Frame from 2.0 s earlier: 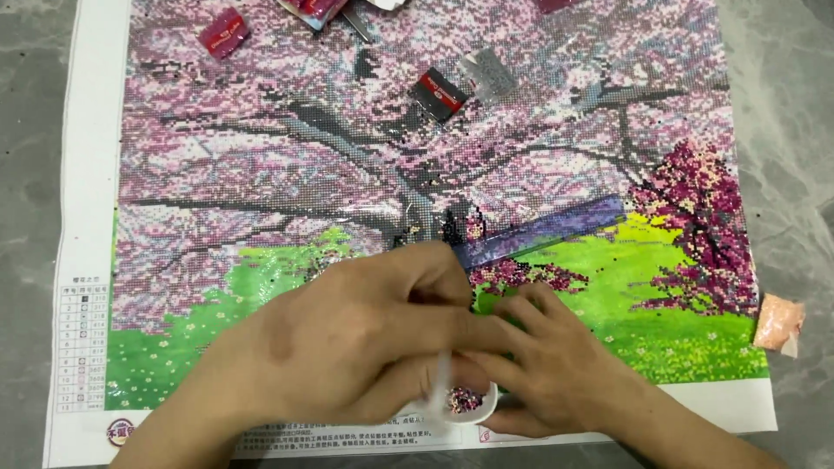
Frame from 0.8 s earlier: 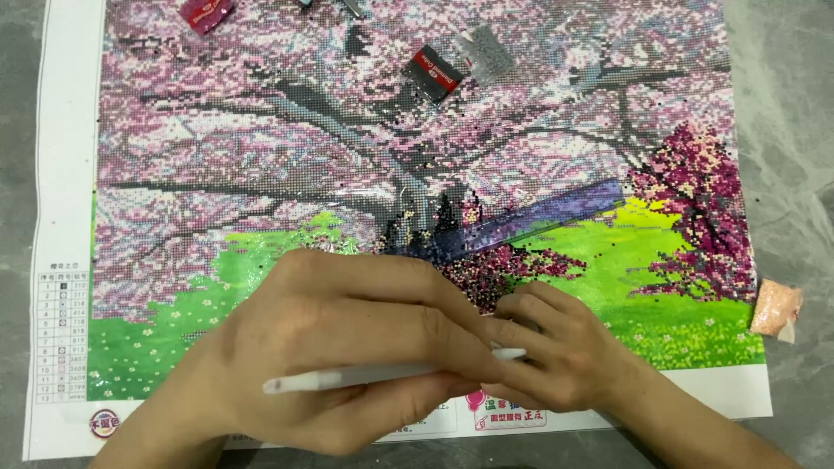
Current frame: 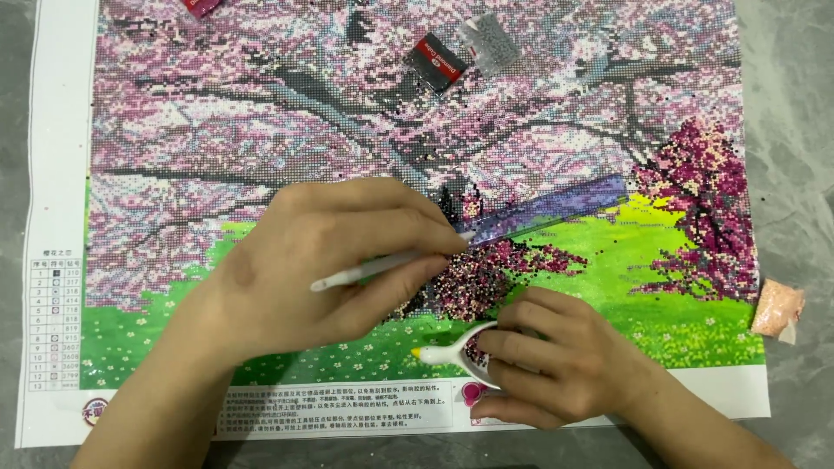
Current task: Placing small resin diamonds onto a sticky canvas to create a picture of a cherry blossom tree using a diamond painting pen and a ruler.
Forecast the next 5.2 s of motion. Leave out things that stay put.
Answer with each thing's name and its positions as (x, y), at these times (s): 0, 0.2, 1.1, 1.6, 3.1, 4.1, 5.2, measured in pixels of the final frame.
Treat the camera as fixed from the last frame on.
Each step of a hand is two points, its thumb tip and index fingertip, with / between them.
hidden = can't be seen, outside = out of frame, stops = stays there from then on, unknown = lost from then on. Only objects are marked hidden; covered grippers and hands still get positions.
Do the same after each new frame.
white diamond painting pen: (391, 262) (388, 238) (419, 217) (426, 218) (403, 315) (413, 349) (403, 368)
translucent blue ruler: (465, 236) (465, 236) (463, 235) (471, 241) (463, 296) (466, 320) (466, 329)
white duck-shaped dish of diamonds: (480, 354) (481, 353) (530, 324) (616, 243) (617, 242) (584, 386) outside
pile of loose pink and black diamonds: (469, 281) (469, 281) (469, 281) (476, 291) (487, 345) (491, 343) (499, 368)
left hand: (440, 263)/(462, 251) (433, 238)/(440, 234) (437, 269)/(406, 239) (432, 260)/(415, 244) (393, 304)/(427, 282) (396, 331)/(434, 309) (391, 365)/(424, 335)
right hand: (467, 412)/(496, 371) (472, 416)/(493, 359) (503, 334)/(511, 300) (575, 243)/(614, 208) (577, 240)/(611, 203) (555, 386)/(559, 342) (579, 463)/(589, 427)

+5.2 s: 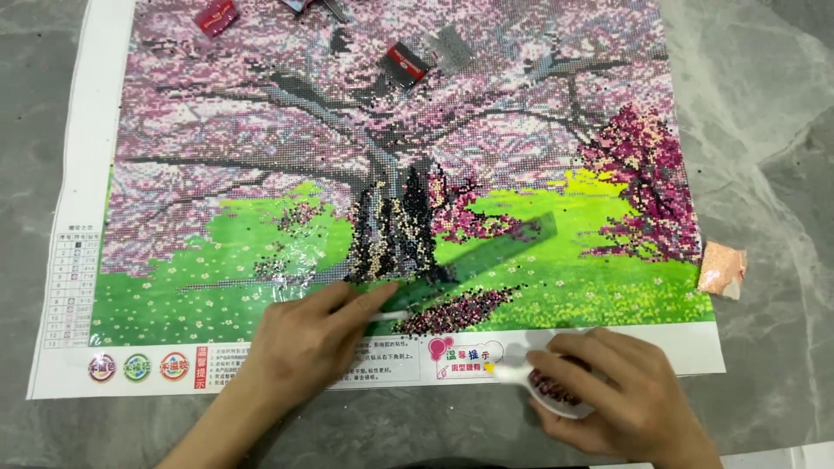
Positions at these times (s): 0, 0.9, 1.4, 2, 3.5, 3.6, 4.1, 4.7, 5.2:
white diamond painting pen: (373, 318) (368, 323) (396, 343) (391, 332) (292, 253) (300, 250) (388, 260) (455, 273) (455, 284)
translucent blue ruler: (427, 281) (419, 285) (445, 299) (463, 287) (363, 224) (363, 222) (349, 233) stops
white duck-shaped dish of diamonds: (553, 387) (595, 300) (597, 288) (597, 288) (600, 287) (598, 282) (463, 241) (456, 247) (459, 249)
pile of loose pink and black diamonds: (456, 313) (456, 311) (463, 314) (443, 331) (446, 309) (446, 309) (446, 309) hidden hidden
left hand: (363, 318)/(390, 286) (362, 323)/(381, 290) (387, 342)/(403, 306) (387, 340)/(408, 304) (291, 259)/(312, 231) (292, 256)/(312, 227) (368, 290)/(386, 284) (450, 306)/(460, 261) (451, 317)/(461, 287)
right hand: (529, 397)/(534, 358) (569, 311)/(588, 273) (552, 330)/(585, 298) (419, 435)/(418, 330) (578, 325)/(609, 262) (578, 317)/(611, 258) (442, 296)/(462, 233) (435, 311)/(457, 246) (440, 319)/(460, 248)

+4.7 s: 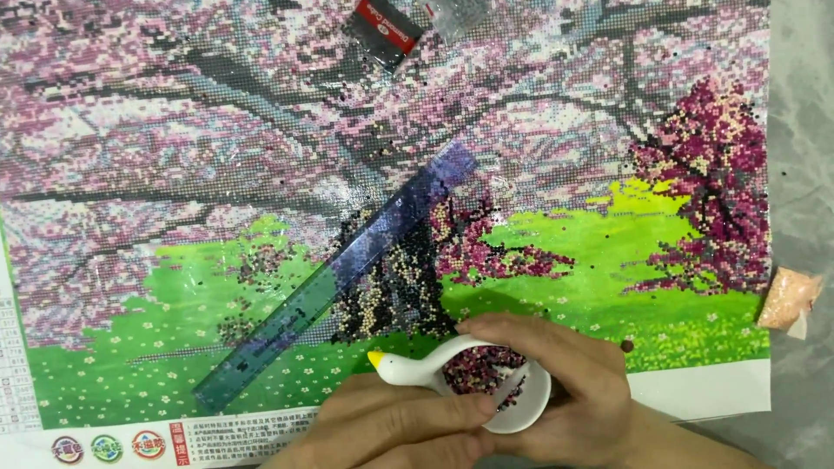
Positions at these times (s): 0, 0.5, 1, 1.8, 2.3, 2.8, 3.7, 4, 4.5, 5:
white diamond painting pen: (485, 410) (483, 412) (482, 412) (480, 415) (480, 415) (480, 415) (444, 458) stops
left hand: (480, 460)/(493, 402) (480, 459)/(494, 429) (476, 464)/(493, 442) stops
right hand: (455, 427)/(479, 328) (463, 444)/(483, 331) (464, 443)/(485, 329) (459, 437)/(487, 329) (464, 432)/(488, 329) (464, 432)/(486, 328) (463, 426)/(484, 327) (462, 423)/(484, 328) (464, 436)/(486, 326) (466, 444)/(485, 326)

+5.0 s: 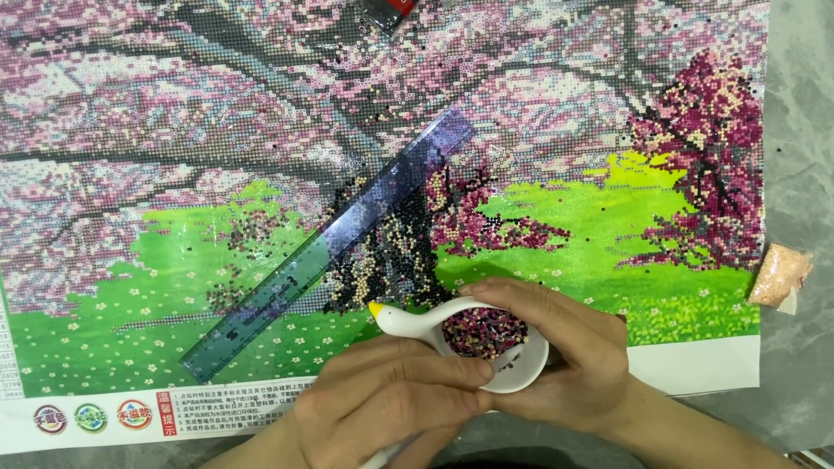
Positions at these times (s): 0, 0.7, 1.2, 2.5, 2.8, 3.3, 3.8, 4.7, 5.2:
white diamond painting pen: (434, 417) (431, 419) (372, 378) (417, 175) (438, 181) (446, 187) (420, 171) (414, 166) (406, 160)
white duck-shaped dish of diamonds: (482, 340) (483, 339) (588, 256) (641, 158) stops
left hand: (483, 413)/(487, 397) (477, 412)/(484, 396) (424, 377)/(400, 395) (448, 180)/(442, 161) (465, 185)/(466, 166) (463, 189)/(477, 169) (451, 173)/(453, 154) (448, 174)/(450, 156) (448, 174)/(441, 153)
right hand: (461, 406)/(482, 290) (458, 404)/(481, 290) (531, 292)/(599, 209) (590, 181)/(661, 115) (573, 203)/(638, 170) (498, 249)/(519, 198) (473, 269)/(499, 191) (467, 270)/(497, 182) (462, 272)/(494, 180)

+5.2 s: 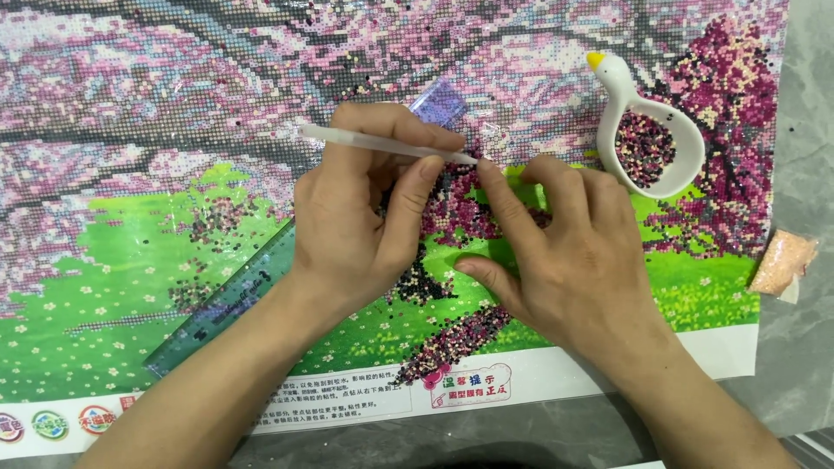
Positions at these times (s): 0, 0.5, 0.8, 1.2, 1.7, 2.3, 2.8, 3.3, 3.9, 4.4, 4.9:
white diamond painting pen: (388, 145) (384, 150) (388, 151) (384, 147) (388, 146) (407, 159) (428, 180) (422, 174) (409, 165) (407, 163) (384, 163)
left hand: (437, 161)/(429, 137) (432, 169)/(424, 144) (431, 168)/(423, 143) (431, 164)/(424, 141) (432, 160)/(428, 139) (436, 163)/(444, 153) (447, 177)/(465, 165) (443, 175)/(458, 161) (438, 168)/(444, 158) (440, 168)/(446, 158) (425, 171)/(423, 151)
right hand: (452, 269)/(489, 166) (449, 271)/(491, 169) (449, 271)/(496, 168) (477, 267)/(511, 167) (469, 266)/(504, 170) (463, 262)/(494, 170) (469, 256)/(501, 165) (474, 258)/(508, 169) (464, 260)/(488, 169) (465, 261)/(493, 168) (466, 257)/(497, 171)

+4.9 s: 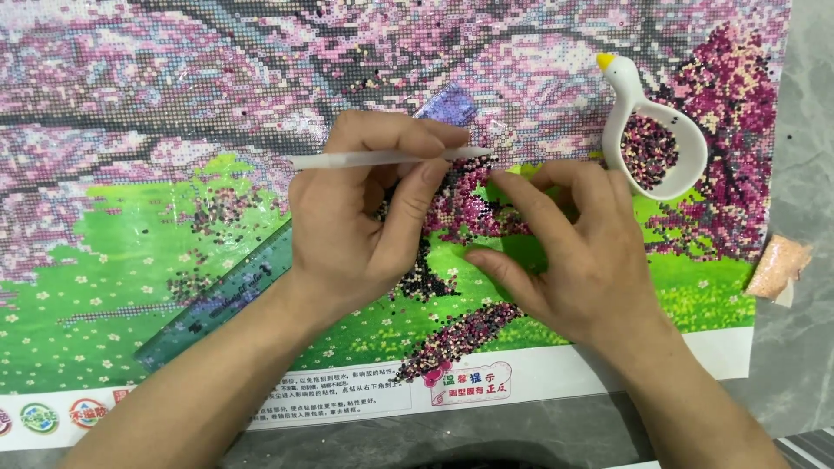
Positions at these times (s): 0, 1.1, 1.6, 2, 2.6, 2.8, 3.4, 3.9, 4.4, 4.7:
white diamond painting pen: (394, 156) (401, 165) (402, 166) (403, 164) (407, 165) (408, 175) (538, 431) (550, 400) (561, 418) (572, 409)
white duck-shaped dish of diamonds: (652, 139) (652, 139) (652, 139) (652, 139) (652, 144) (651, 145) (573, 281) (587, 317) (591, 325) (590, 325)
left hand: (434, 166)/(433, 145) (441, 175)/(446, 158) (441, 179)/(452, 162) (444, 178)/(452, 160) (445, 178)/(449, 161) (453, 189)/(451, 169) (568, 429)/(569, 409) (574, 433)/(546, 426) (571, 455)/(577, 389) (570, 437)/(583, 385)
right hand: (468, 255)/(502, 170) (465, 256)/(508, 184) (496, 253)/(538, 191) (631, 170)/(679, 150) (597, 195)/(702, 116) (593, 189)/(681, 107) (534, 337)/(621, 238) (521, 365)/(659, 319) (571, 367)/(650, 338) (565, 369)/(648, 340)

